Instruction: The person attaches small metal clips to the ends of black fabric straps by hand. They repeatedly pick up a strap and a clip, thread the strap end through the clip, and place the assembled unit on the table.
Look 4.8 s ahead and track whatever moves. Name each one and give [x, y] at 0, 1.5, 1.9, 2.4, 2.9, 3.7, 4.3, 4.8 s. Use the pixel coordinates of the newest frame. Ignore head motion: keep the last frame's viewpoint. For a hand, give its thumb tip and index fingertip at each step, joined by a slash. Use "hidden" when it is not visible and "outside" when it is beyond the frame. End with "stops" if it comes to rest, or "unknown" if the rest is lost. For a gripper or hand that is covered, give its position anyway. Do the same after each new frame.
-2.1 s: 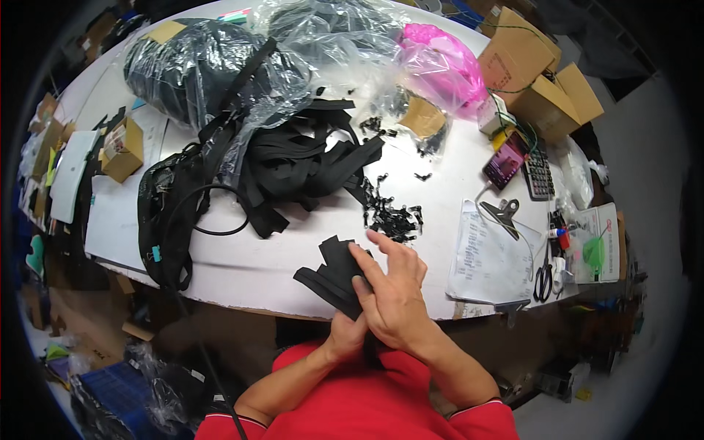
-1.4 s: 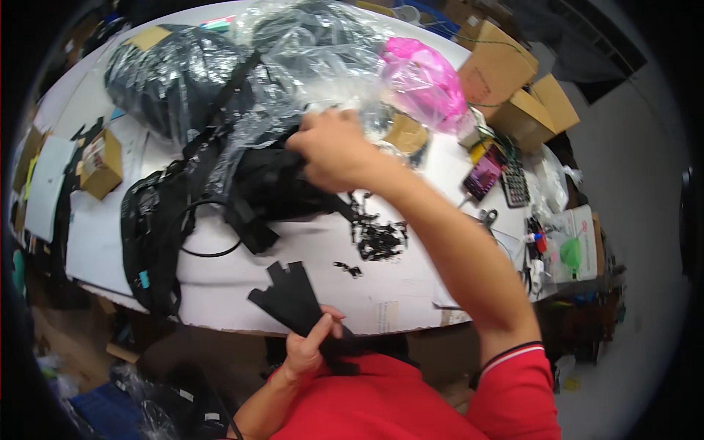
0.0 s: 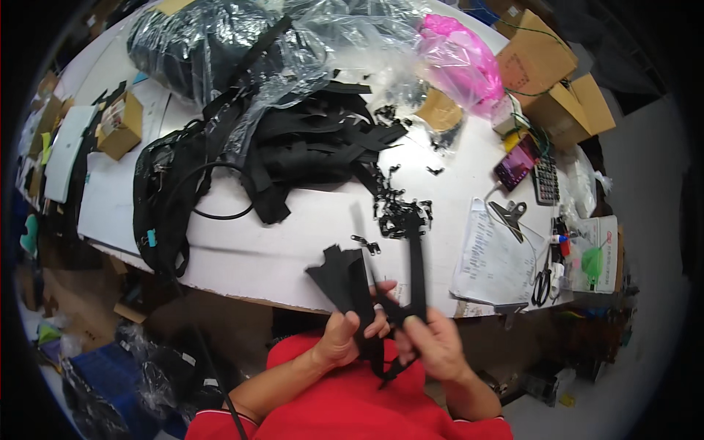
bundle of black fabric straps: [345, 286] [294, 270] [299, 289] [260, 315] [322, 287] [343, 282] [380, 306] [355, 293]
small bunch of black straps: hidden [266, 204] [266, 204] [297, 217] hidden hidden hidden hidden
left hand: [354, 314]/[391, 284] [312, 277]/[335, 258] [323, 302]/[343, 298] [287, 322]/[298, 325] [350, 297]/[351, 287] [375, 305]/[376, 290] [398, 342]/[410, 335] [385, 311]/[394, 298]
right hand: [410, 319]/[394, 320] [361, 358]/[378, 351] [333, 249]/[338, 236] [322, 251]/[333, 254] [386, 356]/[387, 350] [391, 301]/[396, 295] [394, 295]/[393, 292] [402, 333]/[393, 316]

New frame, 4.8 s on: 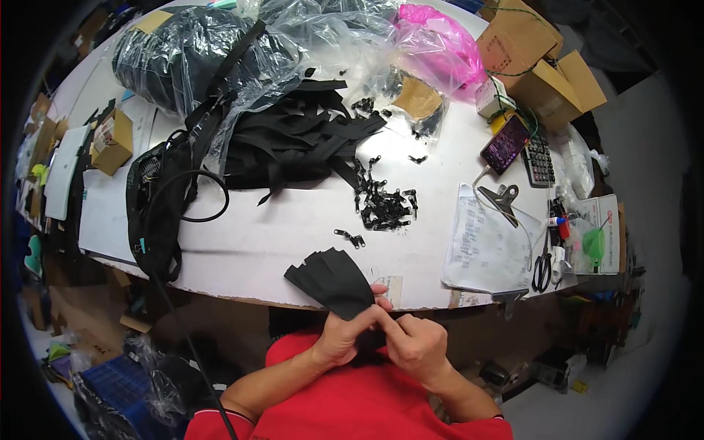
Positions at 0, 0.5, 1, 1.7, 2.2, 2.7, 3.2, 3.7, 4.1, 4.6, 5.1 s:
bundle of black fabric straps: [341, 288] [318, 292] [280, 304] [320, 260] [325, 263] [338, 270] [341, 278] [341, 285] [341, 289] [280, 272] [314, 278]
black fabric strap: hidden hidden hidden hidden [381, 297] [418, 278] [400, 283] [403, 264] [400, 266] [413, 305] [355, 310]
left hand: [371, 305]/[381, 292] [350, 302]/[363, 293] [351, 346]/[326, 288] [341, 280]/[361, 269] [345, 297]/[357, 278] [360, 294]/[369, 293] [363, 312]/[368, 306] [364, 314]/[375, 303] [357, 317]/[363, 316] [318, 298]/[315, 295] [352, 300]/[349, 294]
right hand: [392, 327]/[380, 310] [369, 349]/[404, 297] [318, 351]/[313, 304] [342, 337]/[336, 302] [392, 287]/[403, 268] [394, 272]/[394, 255] [370, 278]/[374, 270] [379, 249]/[385, 233] [379, 258]/[378, 232] [418, 292]/[413, 282] [374, 307]/[379, 284]

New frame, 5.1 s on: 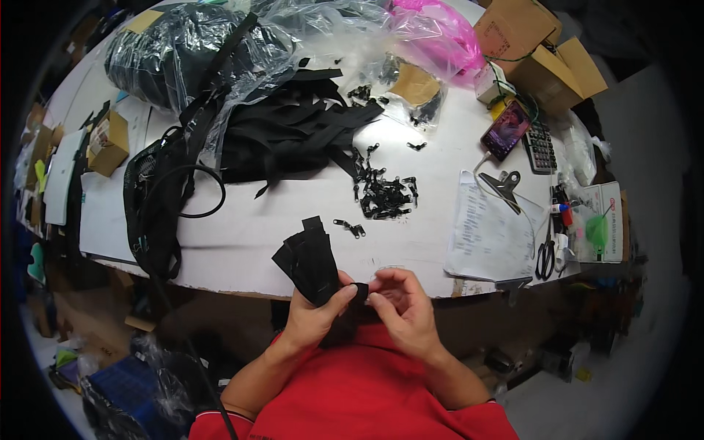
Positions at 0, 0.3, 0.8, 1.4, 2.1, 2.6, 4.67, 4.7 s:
bundle of black fabric straps: [313, 269] [325, 282] [343, 315] [300, 278] [311, 271] [315, 276] [311, 290] [311, 290]
black fabric strap: [356, 301] [362, 308] [350, 311] [337, 313] [346, 312] [355, 307] stops
small black metal clip: [357, 230] [357, 230] [357, 230] [376, 216] [392, 257] [369, 281] [361, 290] [361, 290]
left hand: [353, 291]/[349, 285] [354, 298]/[351, 290] [343, 301]/[340, 295] [339, 293]/[337, 287] [347, 293]/[347, 283] [356, 293]/[352, 284] [349, 293]/[352, 281] [350, 293]/[353, 282]
right hand: [375, 297]/[379, 274] [372, 294]/[371, 278] [360, 284]/[359, 277] [384, 217]/[387, 212] [397, 254]/[380, 248] [377, 284]/[373, 274] [362, 299]/[363, 296] [361, 299]/[362, 296]

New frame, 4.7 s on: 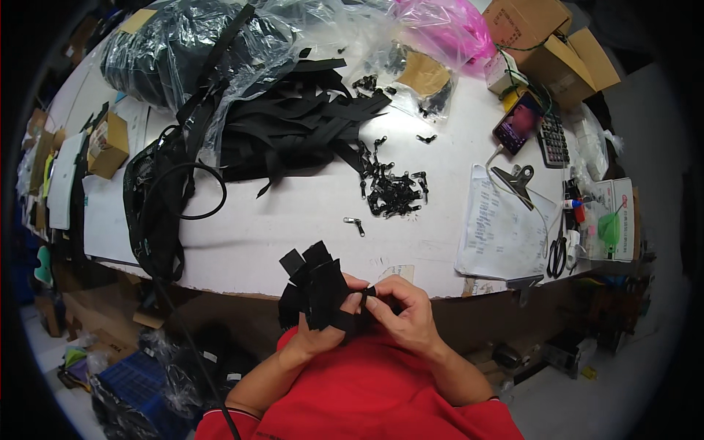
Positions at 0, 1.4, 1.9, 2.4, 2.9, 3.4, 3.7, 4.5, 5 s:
bundle of black fabric straps: [318, 291] [361, 323] [318, 284] [322, 271] [325, 272] [340, 268] [355, 278] [340, 297] [305, 275]
black fabric strap: [364, 310] hidden [365, 309] [356, 321] [367, 311] [459, 256] [491, 245] stops
black fabric strap: hidden hidden hidden hidden hidden hidden [382, 292] [379, 309] [348, 302]
left hand: [358, 294]/[361, 283] [365, 312]/[363, 291] [356, 292]/[355, 283] [353, 294]/[357, 297] [363, 288]/[362, 291] [360, 300]/[368, 280] [382, 323]/[384, 292] [368, 301]/[367, 283] [345, 290]/[345, 285]
right hand: [370, 300]/[371, 297] [365, 308]/[370, 305] [375, 293]/[375, 288] [369, 305]/[370, 298] [372, 296]/[375, 290] [456, 253]/[463, 252] [379, 298]/[383, 259] [386, 296]/[382, 283] [365, 224]/[372, 217]

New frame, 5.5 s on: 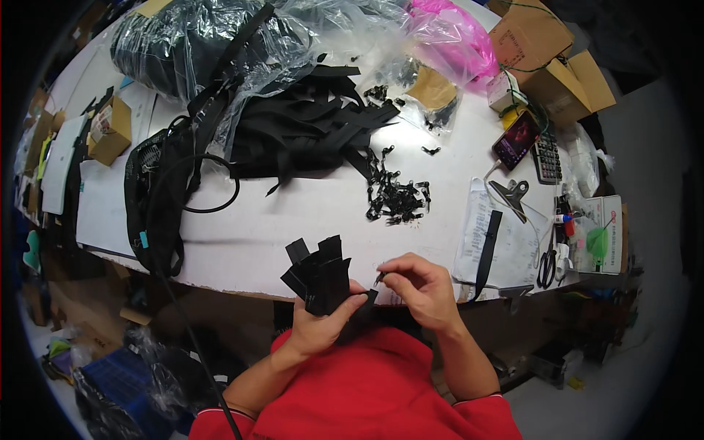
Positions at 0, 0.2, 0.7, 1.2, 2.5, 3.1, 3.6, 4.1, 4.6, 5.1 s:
bundle of black fabric straps: [320, 279] [322, 288] [327, 292] [331, 295] [329, 295] [332, 296] [331, 282] [344, 273] [313, 258] [343, 277]
black fabric strap: [363, 309] [367, 313] [372, 319] [370, 315] [367, 313] [366, 313] [367, 319] [462, 269] [484, 249] [484, 249]
small black metal clip: [381, 276] [376, 297] [379, 302] [376, 298] [374, 296] [371, 298] [373, 304] hidden hidden hidden
left hand: [360, 297]/[359, 291] [364, 303]/[363, 296] [368, 307]/[368, 300] [365, 305]/[367, 292] [360, 302]/[366, 288] [358, 304]/[364, 292] [364, 301]/[366, 300] [370, 292]/[380, 278] [349, 275]/[355, 259] [387, 307]/[382, 282]
right hand: [385, 278]/[384, 272] [382, 298]/[386, 288] [380, 309]/[385, 295] [378, 307]/[376, 302] [373, 304]/[375, 300] [370, 307]/[375, 305] [372, 312]/[374, 302] [474, 263]/[480, 261] [419, 301]/[418, 295] [406, 295]/[403, 274]

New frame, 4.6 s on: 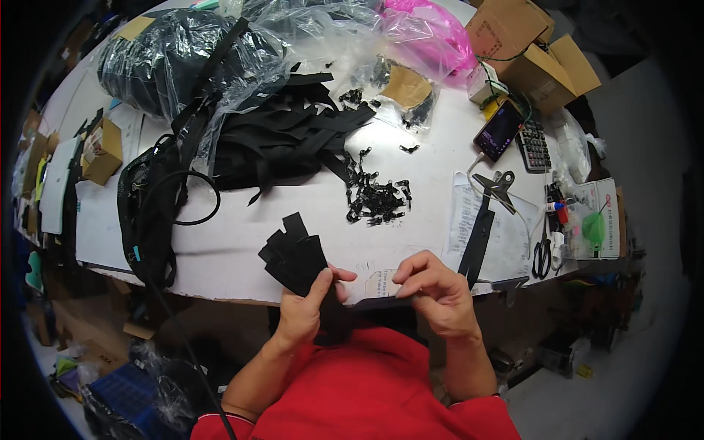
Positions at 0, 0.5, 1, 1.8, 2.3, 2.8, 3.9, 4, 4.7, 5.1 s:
bundle of black fabric straps: [297, 262] [327, 279] [350, 319] [316, 294] [318, 277] [331, 286] [325, 288] [326, 284] [330, 289] [332, 297]
black fabric strap: [368, 304] [372, 301] [363, 307] [349, 315] [358, 314] [370, 309] [363, 312] stops
small black metal clip: hidden hidden hidden [394, 210] [392, 276] [379, 293] [372, 293] stops
left hand: [333, 277]/[339, 261] [372, 307]/[366, 282] [365, 314]/[368, 299] [349, 296]/[350, 293] [358, 296]/[356, 289] [367, 300]/[365, 286] [358, 297]/[362, 285] stops
right hand: [402, 299]/[399, 293] [390, 294]/[386, 273] [377, 304]/[378, 295] [399, 209]/[404, 210] [389, 282]/[391, 270] [385, 298]/[390, 274] [373, 301]/[372, 298] [376, 302]/[374, 299] [376, 296]/[375, 294] [369, 301]/[371, 301]

